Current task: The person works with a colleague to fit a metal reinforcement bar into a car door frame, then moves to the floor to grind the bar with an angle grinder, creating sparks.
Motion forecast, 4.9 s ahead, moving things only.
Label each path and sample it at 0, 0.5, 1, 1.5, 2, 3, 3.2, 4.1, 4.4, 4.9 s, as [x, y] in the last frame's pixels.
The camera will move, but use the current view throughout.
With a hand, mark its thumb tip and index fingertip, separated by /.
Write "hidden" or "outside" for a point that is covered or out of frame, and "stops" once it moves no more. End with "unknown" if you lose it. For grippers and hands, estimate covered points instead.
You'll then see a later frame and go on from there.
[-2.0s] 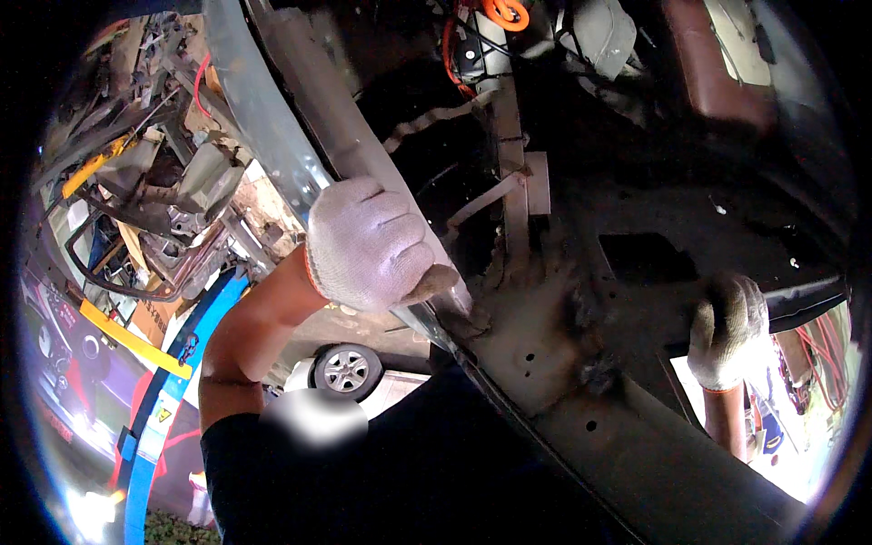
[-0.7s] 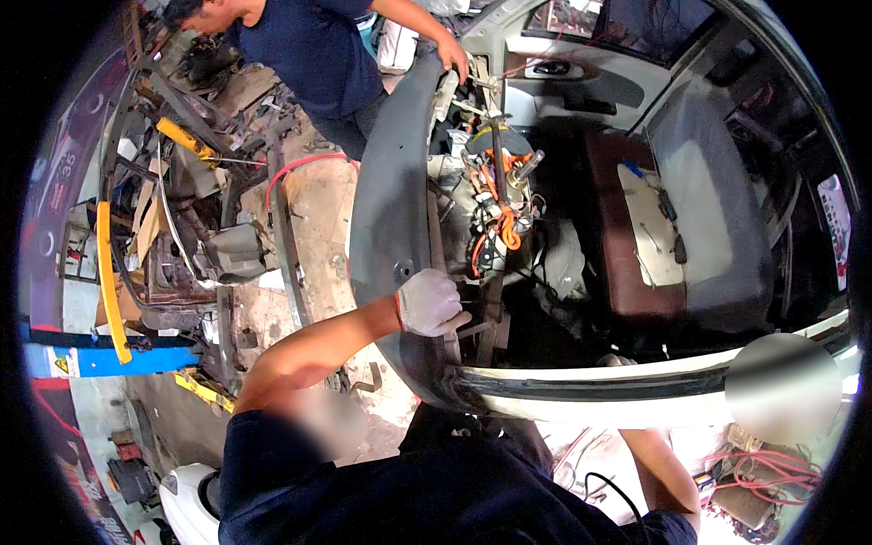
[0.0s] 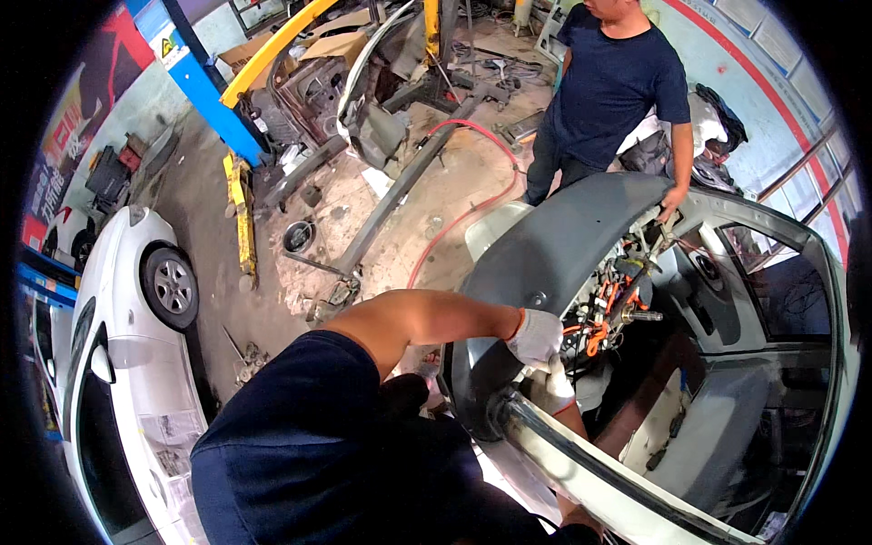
long curved metal reinforcement bar: hidden hidden hidden hidden [590, 279] [584, 280] [586, 278] [634, 303] [643, 309] [654, 318]
left hand: [549, 369]/[535, 349] [538, 364]/[532, 346] [544, 365]/[536, 348] [543, 365]/[536, 347] [534, 362]/[531, 346] [529, 360]/[527, 343] [535, 362]/[530, 345] [545, 339]/[562, 323] stops
right hand: [553, 351]/[527, 353] [546, 345]/[527, 341] [550, 346]/[536, 335] [554, 347]/[541, 334] [544, 346]/[529, 334] [538, 344]/[525, 336] [540, 346]/[526, 336] [598, 366]/[594, 374] [611, 372]/[606, 380] [628, 397]/[622, 401]

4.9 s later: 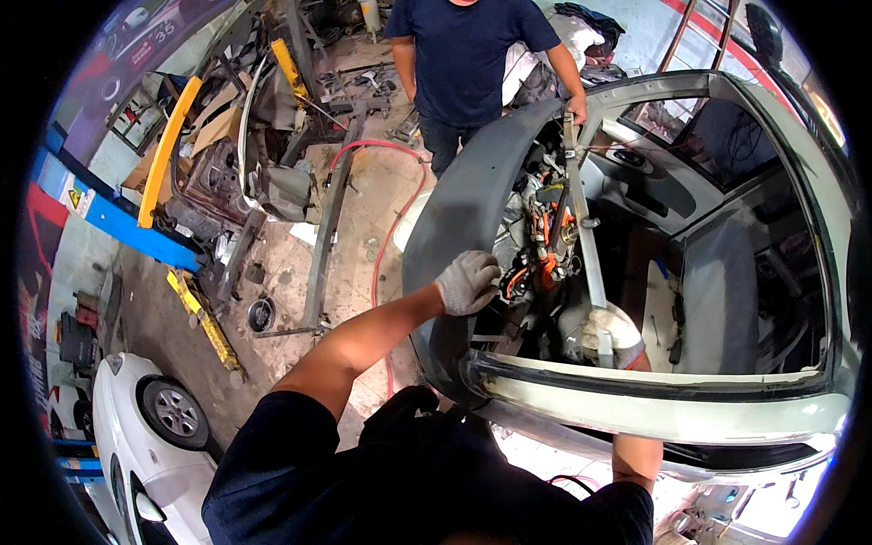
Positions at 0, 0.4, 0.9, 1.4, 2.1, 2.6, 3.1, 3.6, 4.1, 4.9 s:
long curved metal reinforcement bar: [585, 225] [626, 222] [553, 224] [525, 222] [377, 243] [292, 360] [338, 493] [394, 530] [463, 521] [490, 453]
left hand: [493, 288]/[498, 274] [496, 288]/[500, 270] [544, 275]/[554, 257] [534, 246]/[542, 250] [393, 321]/[388, 321] [323, 472]/[318, 459] outside [466, 520]/[465, 516] [456, 476]/[466, 470] [446, 440]/[450, 429]
right hand: [598, 309]/[594, 315] [671, 255]/[638, 278] [572, 291]/[560, 308] [552, 304]/[544, 320] [649, 441]/[643, 455] [458, 433]/[476, 432] [391, 418]/[393, 399] [314, 458]/[309, 443] [311, 512]/[305, 503] outside

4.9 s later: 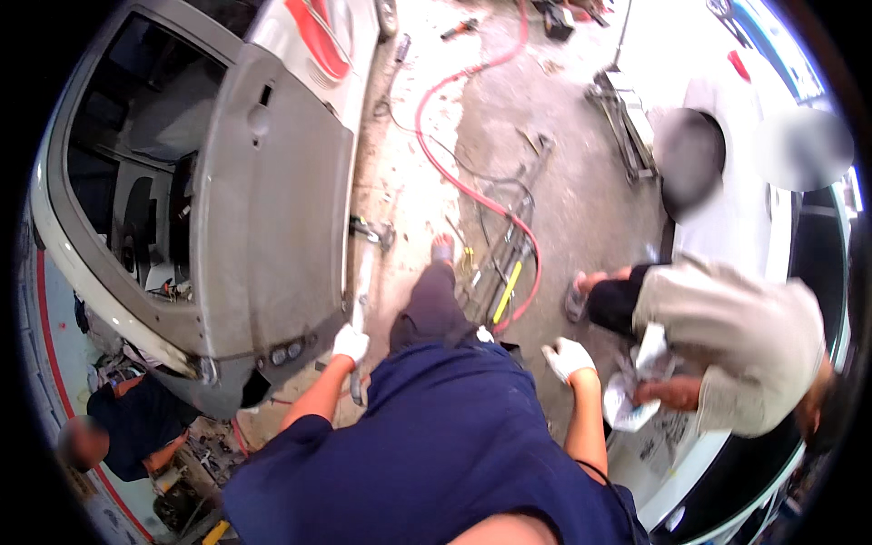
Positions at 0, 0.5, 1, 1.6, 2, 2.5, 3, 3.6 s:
long curved metal reinforcement bar: [364, 279] [397, 182] [396, 118] [431, 118] [488, 134] [524, 149] [539, 170] [554, 76]
orange and black angle grinder: [461, 29] [461, 29] [461, 29] [461, 29] [461, 29] [461, 29] [459, 33] outside
left hand: [361, 337]/[353, 334] [379, 245]/[371, 243] [414, 181]/[400, 186] [468, 161]/[460, 171] [538, 147]/[534, 159] [602, 136]/[598, 146] [617, 120]/[618, 130] [613, 75]/[611, 84]
right hand: [545, 349]/[556, 351] [586, 307]/[595, 316] [603, 186]/[609, 195] [579, 36]/[585, 43] [574, 19]/[579, 21] [476, 14]/[475, 13] [455, 42]/[449, 38] outside

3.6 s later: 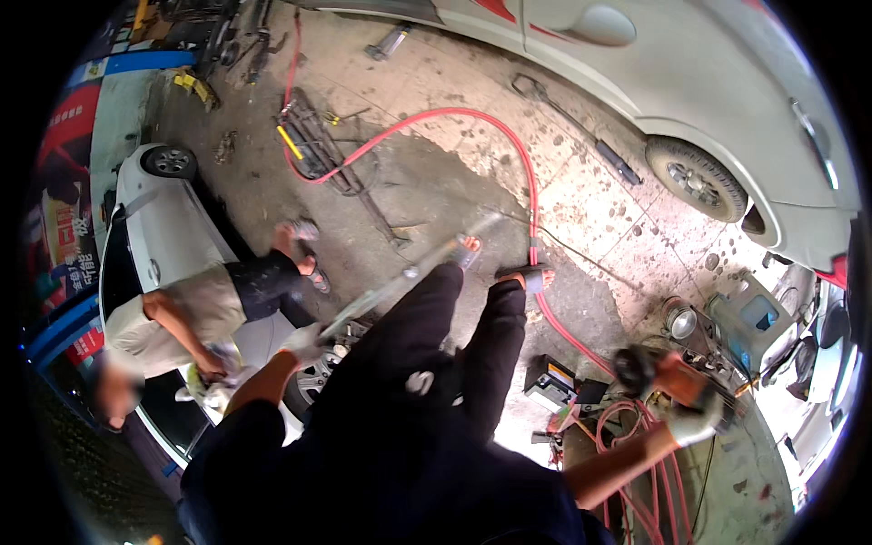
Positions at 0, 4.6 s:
long curved metal reinforcement bar: [388, 289] outside
orange and black angle grinder: [681, 381] outside
left hand: [326, 351]/[325, 342] [470, 543]/[481, 539]
right hand: [716, 392]/[721, 382] outside

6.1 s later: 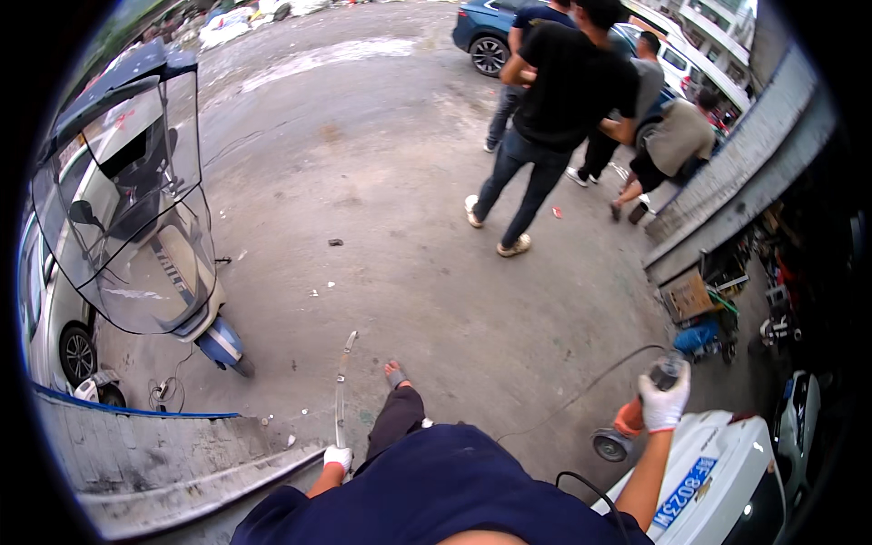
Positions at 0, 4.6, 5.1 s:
long curved metal reinforcement bar: [341, 386] [129, 217] [122, 261]
left hand: [346, 452]/[342, 452] [132, 198]/[136, 201] [121, 238]/[126, 239]

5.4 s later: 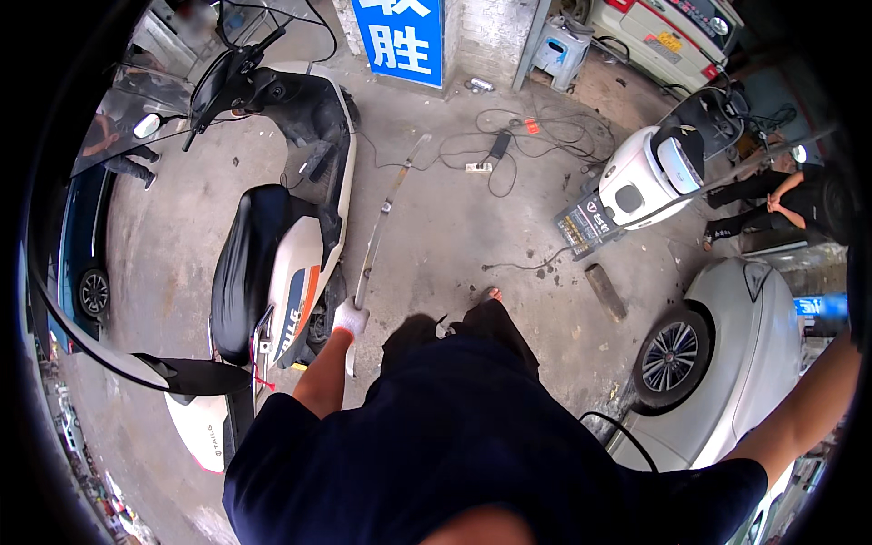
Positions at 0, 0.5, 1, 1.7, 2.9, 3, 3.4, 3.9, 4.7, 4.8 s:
long curved metal reinforcement bar: [377, 229] [413, 213] [411, 259] [403, 254] [387, 255] [387, 260] [389, 265] [393, 268] stops
orange and black angle grinder: hidden [562, 137] [490, 213] [471, 235] stops
black grinder power plug and cord: hidden [469, 160] hidden hidden [496, 164] [493, 166] stops
left hand: [363, 313]/[359, 305] [396, 281]/[392, 278] [429, 319]/[423, 315] [428, 312]/[426, 307] [413, 312]/[410, 312] [416, 317]/[413, 316] [422, 317]/[420, 318] [426, 318]/[424, 319] stops

